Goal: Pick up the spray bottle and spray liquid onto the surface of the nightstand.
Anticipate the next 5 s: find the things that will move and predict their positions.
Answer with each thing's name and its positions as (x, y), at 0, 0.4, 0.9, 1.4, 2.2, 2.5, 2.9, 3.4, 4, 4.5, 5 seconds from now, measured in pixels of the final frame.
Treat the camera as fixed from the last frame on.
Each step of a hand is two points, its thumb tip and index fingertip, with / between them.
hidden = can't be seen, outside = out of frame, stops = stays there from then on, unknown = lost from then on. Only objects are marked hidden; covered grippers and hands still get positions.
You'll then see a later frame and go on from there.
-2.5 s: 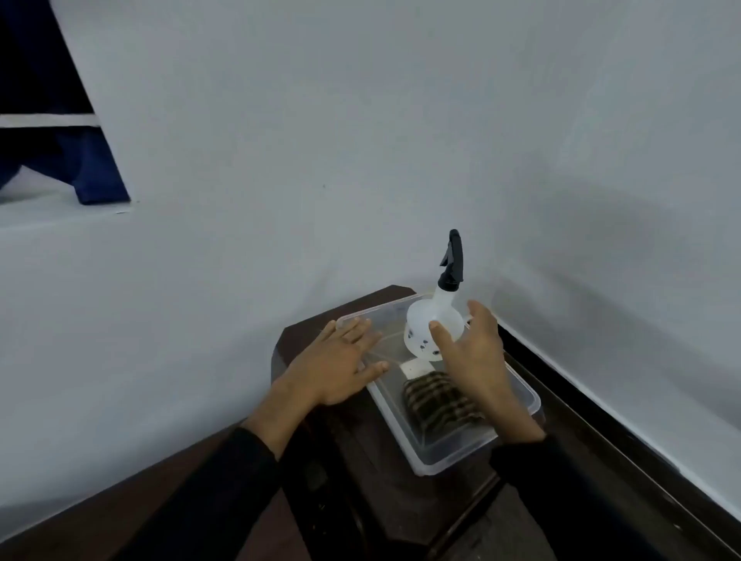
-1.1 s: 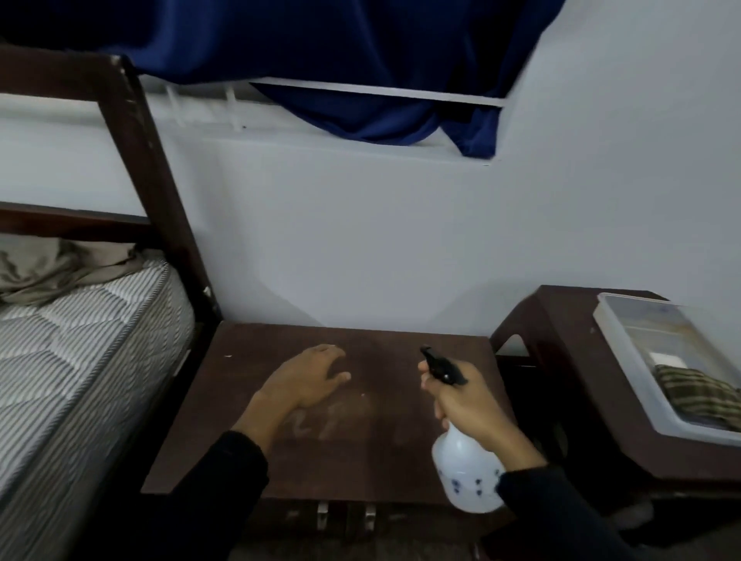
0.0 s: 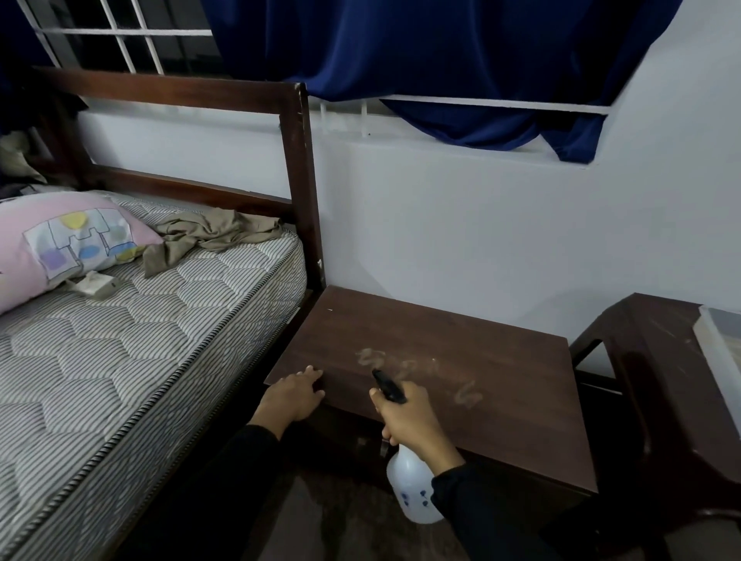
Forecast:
white spray bottle with black trigger: (412, 472) (398, 490) (457, 520) (507, 547) (513, 539) (491, 554) outside outside outside outside (519, 533)
left hand: (323, 390)/(319, 367) (327, 392)/(318, 372) (398, 416)/(385, 381) (455, 435)/(445, 396) (448, 434)/(444, 399) (397, 448)/(428, 413) (385, 550)/(395, 501) outside/(354, 530) (305, 533)/(304, 484) (311, 547)/(313, 497) (479, 441)/(481, 403)
right hand: (372, 390)/(377, 407) (372, 396)/(376, 418) (441, 418)/(443, 436) (500, 431)/(502, 460) (512, 445)/(508, 457) (487, 463)/(484, 483) outside outside (335, 550)/(338, 551) (362, 551)/outside (534, 448)/(531, 458)

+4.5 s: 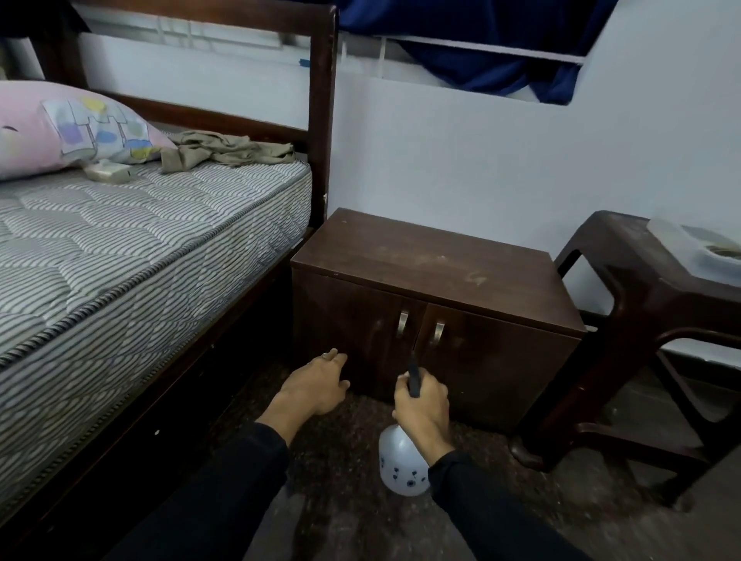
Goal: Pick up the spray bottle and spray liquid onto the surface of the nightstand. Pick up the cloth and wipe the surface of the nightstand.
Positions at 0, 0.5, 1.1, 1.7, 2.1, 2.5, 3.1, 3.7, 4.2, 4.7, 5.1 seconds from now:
white spray bottle with black trigger: (403, 449) (535, 337) outside (730, 234) outside stops
green checkered cloth: (725, 251) (725, 251) (725, 251) outside (731, 165) (526, 263) (535, 259) (490, 252) (412, 229) (371, 215) (351, 220)
left hand: (349, 379)/(345, 346) (504, 267)/(502, 247) (722, 190)/(708, 186) outside/(727, 250) (699, 180)/(706, 164) (500, 223)/(493, 216) (467, 243)/(466, 234) (425, 228)/(425, 221) (347, 226)/(349, 220) (320, 233)/(324, 224) (312, 222)/(316, 213)
right hand: (399, 374)/(397, 386) (556, 246)/(550, 265) outside outside (715, 166)/(711, 171) (531, 244)/(545, 238) (525, 257)/(549, 245) (472, 260)/(476, 236) (412, 241)/(407, 219) (367, 217)/(365, 205) (358, 220)/(340, 218)

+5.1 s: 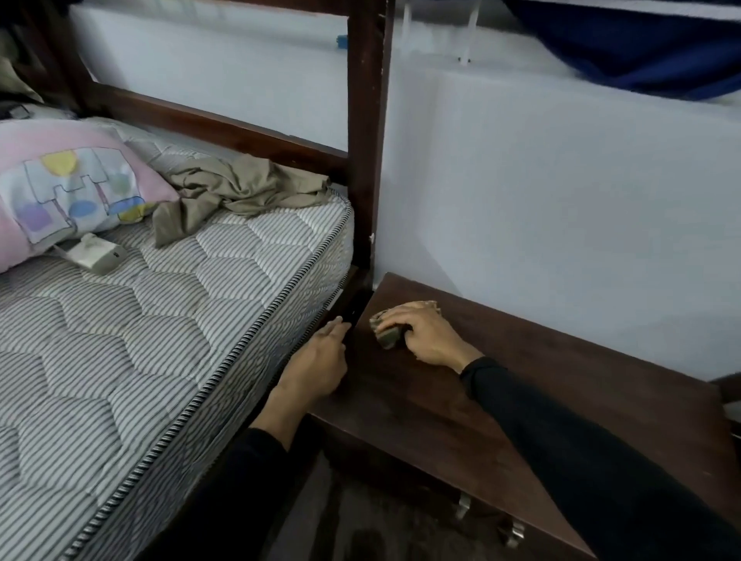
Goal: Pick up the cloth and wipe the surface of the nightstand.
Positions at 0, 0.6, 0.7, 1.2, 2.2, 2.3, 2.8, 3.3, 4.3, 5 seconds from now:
green checkered cloth: (397, 326) (498, 409) (523, 419) (560, 395) (714, 457) (711, 458) (699, 489) (507, 420) (377, 332) (435, 431)
left hand: (339, 342)/(348, 317) (395, 339)/(404, 318) (410, 345)/(420, 323) (461, 354)/(469, 333) (589, 414)/(591, 391) (586, 413)/(586, 389) (509, 391)/(514, 370) (400, 365)/(408, 345) (338, 352)/(341, 324) (385, 363)/(402, 335)
right hand: (408, 324)/(383, 317) (491, 393)/(468, 369) (512, 393)/(492, 360) (512, 395)/(514, 373) (699, 437)/(709, 453) (689, 431)/(702, 436) (650, 462)/(683, 446) (485, 395)/(493, 363) (371, 333)/(369, 299) (431, 427)/(415, 390)

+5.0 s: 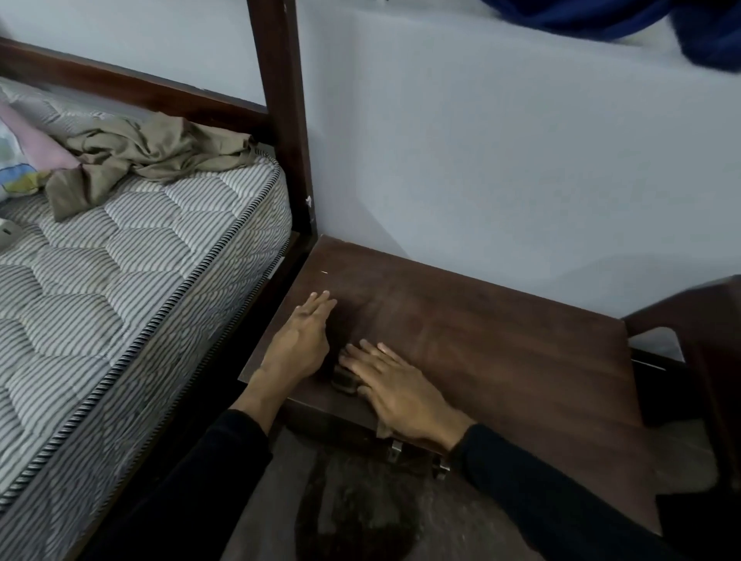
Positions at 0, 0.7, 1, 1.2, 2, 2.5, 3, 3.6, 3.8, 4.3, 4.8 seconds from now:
green checkered cloth: (357, 384) (422, 317) (440, 312) (444, 357) (454, 314) (440, 341) (360, 329) (341, 339) (370, 305) (469, 341) (573, 394)
left hand: (316, 325)/(333, 297) (404, 314)/(398, 288) (433, 306)/(429, 308) (418, 340)/(411, 331) (423, 328)/(427, 314) (374, 310)/(374, 295) (293, 309)/(295, 292) (282, 305)/(286, 284) (291, 307)/(296, 284) (371, 309)/(375, 285) (475, 323)/(483, 304)
right hand: (361, 382)/(345, 348) (429, 297)/(411, 289) (468, 304)/(448, 283) (500, 345)/(483, 345) (469, 344)/(470, 316) (415, 323)/(463, 321) (355, 294)/(387, 274) (343, 296)/(347, 269) (362, 266)/(377, 246) (478, 298)/(491, 282) (564, 366)/(573, 340)

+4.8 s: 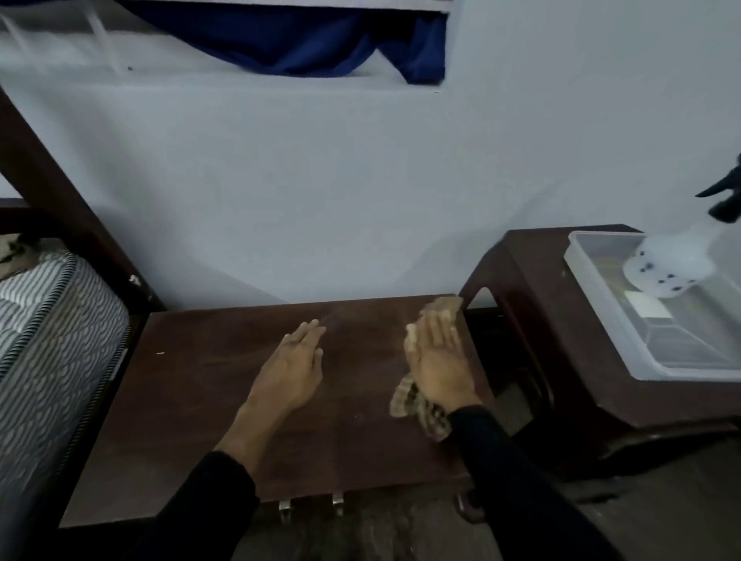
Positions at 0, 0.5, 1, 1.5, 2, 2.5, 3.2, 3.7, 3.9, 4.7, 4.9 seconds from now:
green checkered cloth: (426, 376) (407, 344) (344, 361) (250, 385) (194, 367) (199, 465) (402, 420) (453, 422) (460, 418) (252, 475) (235, 396)
left hand: (318, 349)/(324, 326) (299, 356)/(303, 333) (188, 399)/(178, 369) (155, 423)/(140, 391) (91, 461)/(76, 426) (132, 427)/(131, 404) (296, 382)/(294, 353) (331, 384)/(330, 353) (313, 380)/(313, 351) (127, 477)/(112, 440) (67, 516)/(45, 481)
right hand: (410, 355)/(414, 328) (396, 311)/(411, 289) (318, 332)/(331, 309) (225, 350)/(238, 326) (168, 337)/(178, 309) (178, 424)/(184, 391) (397, 402)/(401, 363) (440, 391)/(443, 360) (448, 407)/(449, 370) (220, 459)/(212, 424) (209, 375)/(213, 342)

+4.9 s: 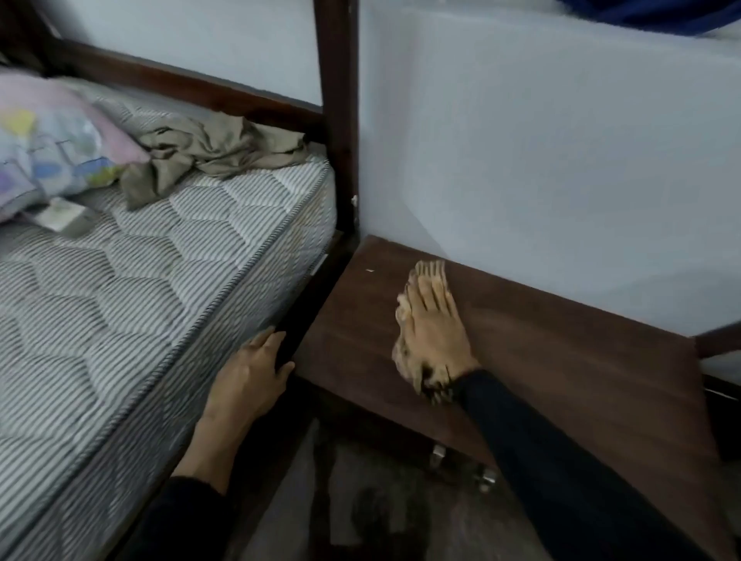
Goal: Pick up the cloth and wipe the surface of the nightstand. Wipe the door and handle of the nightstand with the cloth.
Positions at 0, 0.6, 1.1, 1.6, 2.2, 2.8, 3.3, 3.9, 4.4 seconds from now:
green checkered cloth: (423, 335) (315, 380) (362, 319) (496, 341) (636, 418) (626, 560) outside outside (511, 497)
left hand: (290, 364)/(280, 331) (258, 385)/(254, 349) (299, 338)/(292, 309) (415, 319)/(415, 290) (580, 413)/(588, 380) outside/(473, 536) outside (449, 555)/(456, 517) (411, 487)/(415, 443)
right hand: (411, 307)/(418, 280) (299, 370)/(288, 338) (350, 282)/(348, 258) (510, 304)/(518, 275) (669, 392)/(689, 366) (629, 555)/(630, 530) outside outside/(547, 553) (501, 496)/(504, 487)

